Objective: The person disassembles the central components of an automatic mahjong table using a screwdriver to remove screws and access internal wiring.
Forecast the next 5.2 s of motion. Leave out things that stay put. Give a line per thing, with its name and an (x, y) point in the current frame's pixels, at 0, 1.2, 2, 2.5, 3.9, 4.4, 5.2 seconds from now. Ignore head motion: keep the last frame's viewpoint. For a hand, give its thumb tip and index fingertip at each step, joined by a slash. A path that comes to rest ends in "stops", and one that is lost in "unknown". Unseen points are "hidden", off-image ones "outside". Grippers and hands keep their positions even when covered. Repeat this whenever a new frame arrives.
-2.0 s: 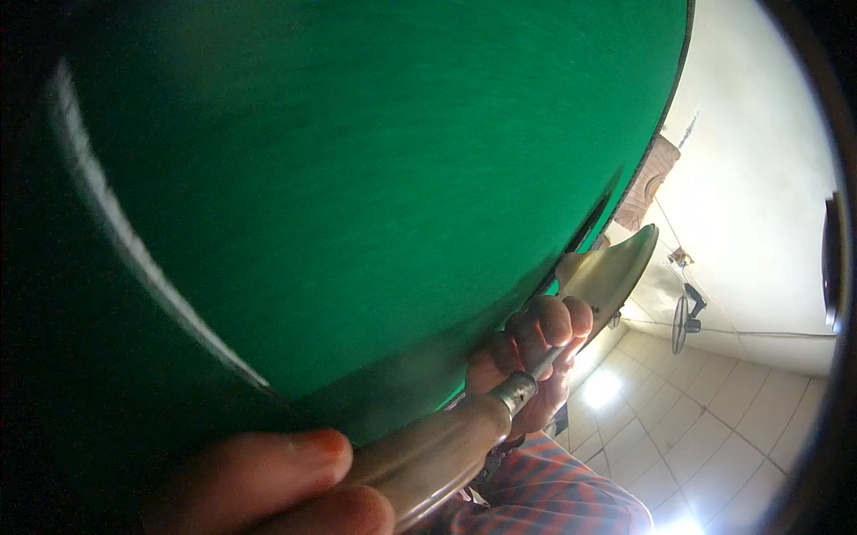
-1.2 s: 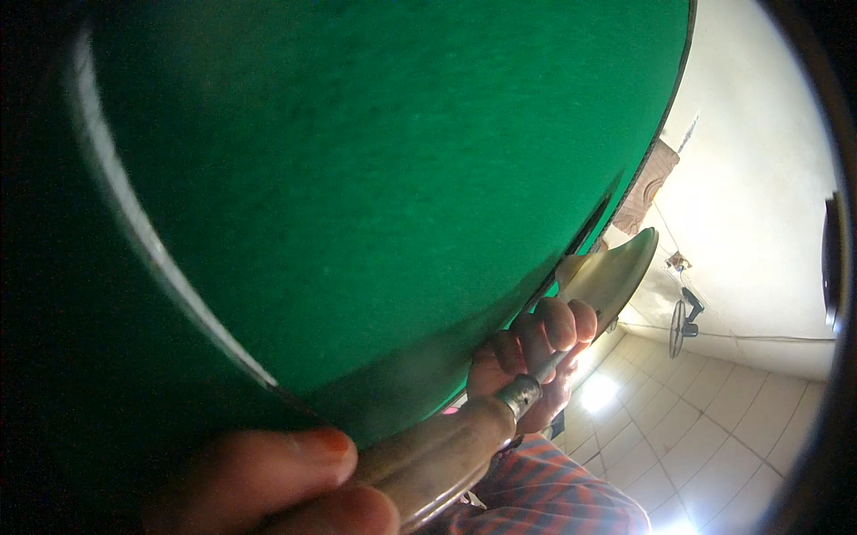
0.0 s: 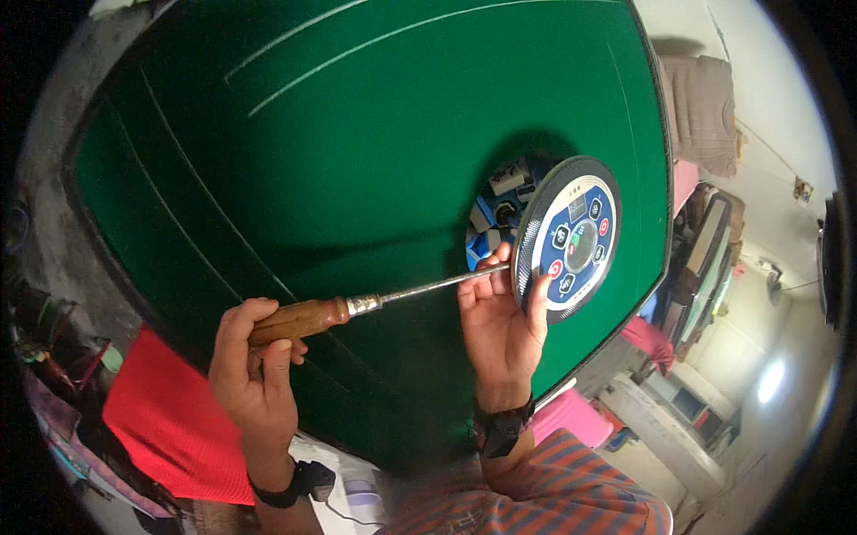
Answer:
wooden-handled screwdriver: (355, 306) (356, 290) (362, 296) (359, 303) (362, 308) (368, 312) (373, 318)
left hand: (280, 335)/(269, 301) (288, 299)/(283, 292) (287, 307)/(279, 294) (295, 318)/(287, 326) (312, 318)/(297, 317) (321, 310)/(304, 316) (347, 320)/(332, 314)
right hand: (552, 278)/(512, 247) (531, 268)/(506, 241) (526, 269)/(499, 237) (524, 268)/(495, 236) (518, 265)/(491, 235) (519, 264)/(490, 234) (511, 265)/(492, 237)

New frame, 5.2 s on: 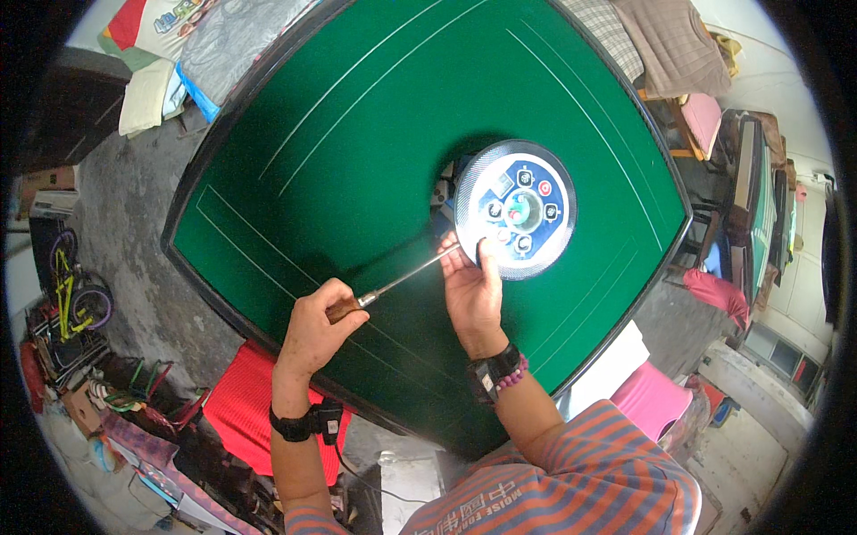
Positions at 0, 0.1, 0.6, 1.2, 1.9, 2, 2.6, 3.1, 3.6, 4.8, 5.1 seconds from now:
wooden-handled screwdriver: (374, 296) (376, 296) (379, 303) (381, 367) (403, 325) (396, 331) (427, 332) stops
round blue and white control panel: (518, 209) (520, 208) (516, 210) (516, 210) (516, 210) (516, 210) (514, 209) (573, 250) (581, 237) (604, 210) (600, 214)
left hand: (363, 303)/(356, 302) (364, 307)/(355, 307) (362, 316)/(357, 321) (365, 380)/(361, 378) (410, 342)/(397, 341) (404, 344)/(389, 344) (436, 239)/(419, 221) (549, 303)/(541, 296) (574, 303)/(575, 281) (556, 222)/(544, 200) (561, 218)/(547, 204)
right hand: (485, 242)/(471, 225) (481, 244)/(472, 229) (467, 250)/(461, 240) (473, 301)/(459, 296) (637, 168)/(639, 160) (636, 180)/(640, 168) (539, 174)/(535, 154) (583, 188)/(564, 185) (579, 157)/(563, 173) (589, 174)/(570, 184) (590, 178)/(571, 186)

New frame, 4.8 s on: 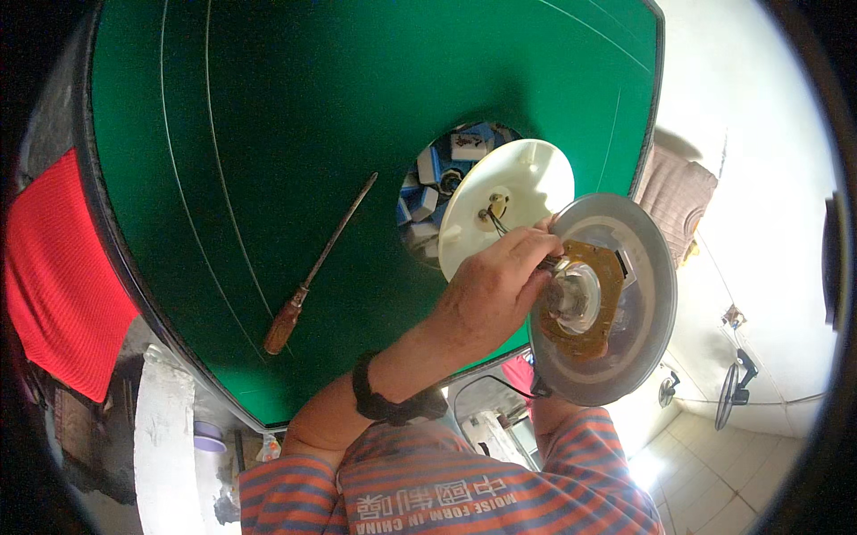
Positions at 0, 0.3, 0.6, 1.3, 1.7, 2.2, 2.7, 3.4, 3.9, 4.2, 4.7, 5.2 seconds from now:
round blue and white control panel: (601, 300) (597, 302) (587, 306) (604, 290) (597, 294) (611, 294) (604, 182) (613, 177) stops
left hand: (542, 270)/(553, 244) (547, 270)/(548, 247) (544, 272)/(545, 254) (549, 267)/(562, 243) (543, 268)/(559, 234) (536, 261)/(544, 241) (434, 242)/(430, 194) (416, 209)/(424, 187) (421, 205)/(423, 178) (424, 180)/(428, 156) (424, 204)/(428, 172) (430, 195)/(436, 161)
right hand: (594, 255)/(565, 244) (595, 259)/(565, 247) (594, 260)/(565, 245) (597, 263)/(570, 245) (598, 261)/(572, 240) (592, 244)/(563, 224) (648, 199)/(624, 198) (544, 222)/(534, 199) (517, 226)/(519, 206) (506, 244)/(502, 220) (520, 229)/(521, 204) (511, 232)/(511, 209)

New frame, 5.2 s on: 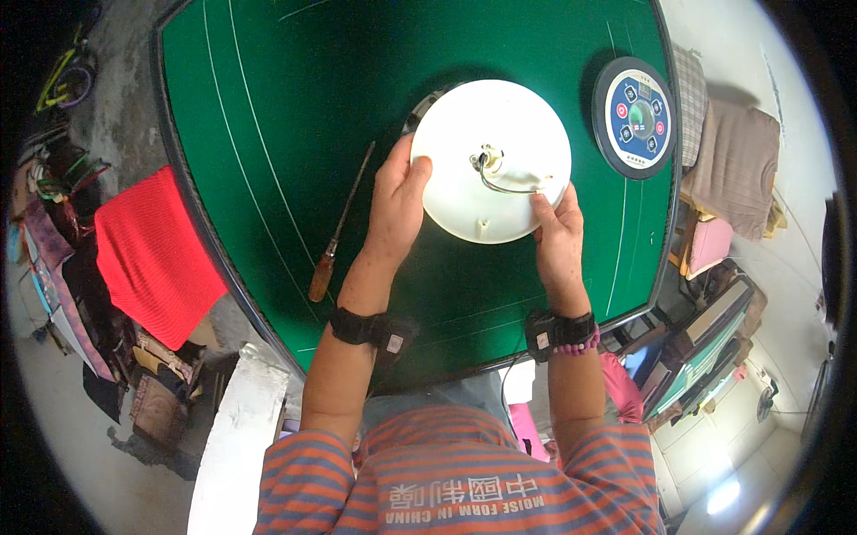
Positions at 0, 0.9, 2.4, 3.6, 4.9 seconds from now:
wooden-handled screwdriver: (336, 235) (336, 235) (336, 235) (429, 312) (554, 234)
white plastic bowl-shaped housing: (490, 160) (518, 164) (493, 162) stops
left hand: (429, 158)/(438, 133) (496, 236)/(474, 185) (455, 199)/(455, 174) (419, 278)/(423, 276) (463, 163)/(466, 159)
right hand: (535, 191)/(536, 171) (563, 180)/(557, 160) (518, 212)/(509, 188) (439, 344)/(438, 313) (592, 240)/(609, 222)

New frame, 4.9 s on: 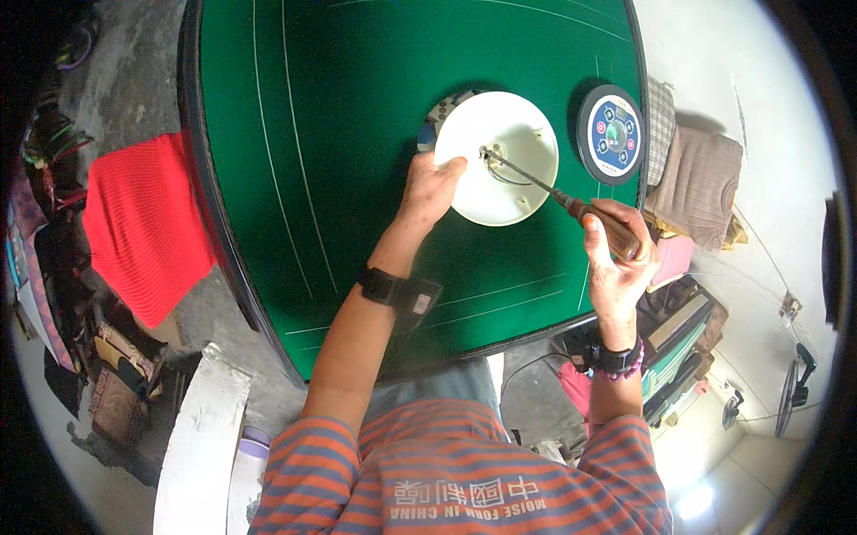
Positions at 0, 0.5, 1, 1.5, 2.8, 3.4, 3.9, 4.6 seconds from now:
wooden-handled screwdriver: (562, 199) (555, 195) (552, 191) (552, 188) (553, 189) (549, 186) (526, 157) (522, 155)
right hand: (582, 217)/(594, 205) (575, 214)/(589, 202) (573, 207)/(588, 196) (579, 204)/(589, 195) (583, 206)/(598, 197) (579, 203)/(593, 195) (557, 175)/(578, 149) (567, 166)/(566, 128)

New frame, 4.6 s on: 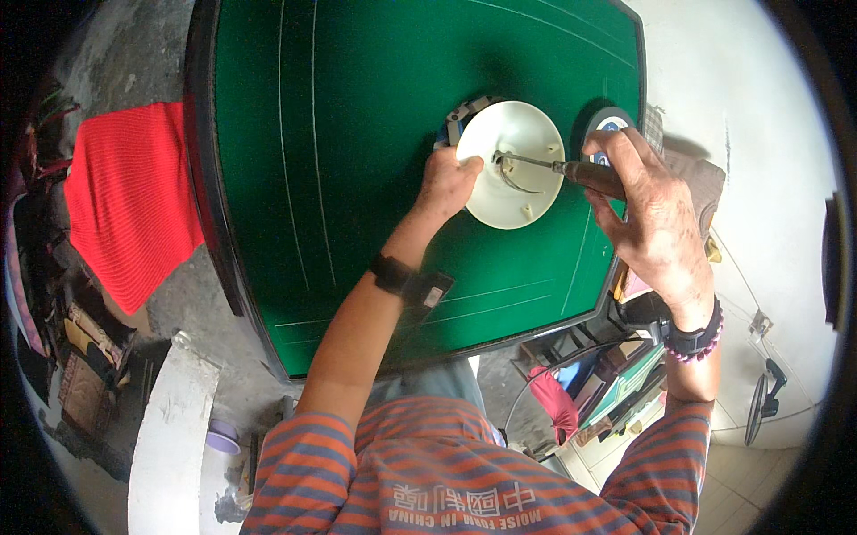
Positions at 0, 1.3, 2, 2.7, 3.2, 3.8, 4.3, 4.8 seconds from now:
wooden-handled screwdriver: (562, 167) (594, 169) (591, 172) (623, 200) (621, 251) (544, 257) (538, 253) (538, 253)
white plastic bowl-shaped housing: (510, 165) (519, 165) (495, 164) (484, 160) (482, 159) (472, 155) stops
left hand: (477, 159)/(477, 157) (493, 156)/(502, 138) (483, 150)/(479, 153) (473, 147)/(466, 145) (473, 144)/(468, 144) (464, 143)/(461, 138) (469, 141)/(469, 136) (461, 143)/(460, 138)
right hand: (592, 181)/(598, 148) (595, 178)/(610, 150) (602, 179)/(615, 146) (642, 227)/(657, 213) (639, 276)/(651, 273) (552, 280)/(542, 276) (545, 273)/(531, 272) (544, 272)/(531, 271)

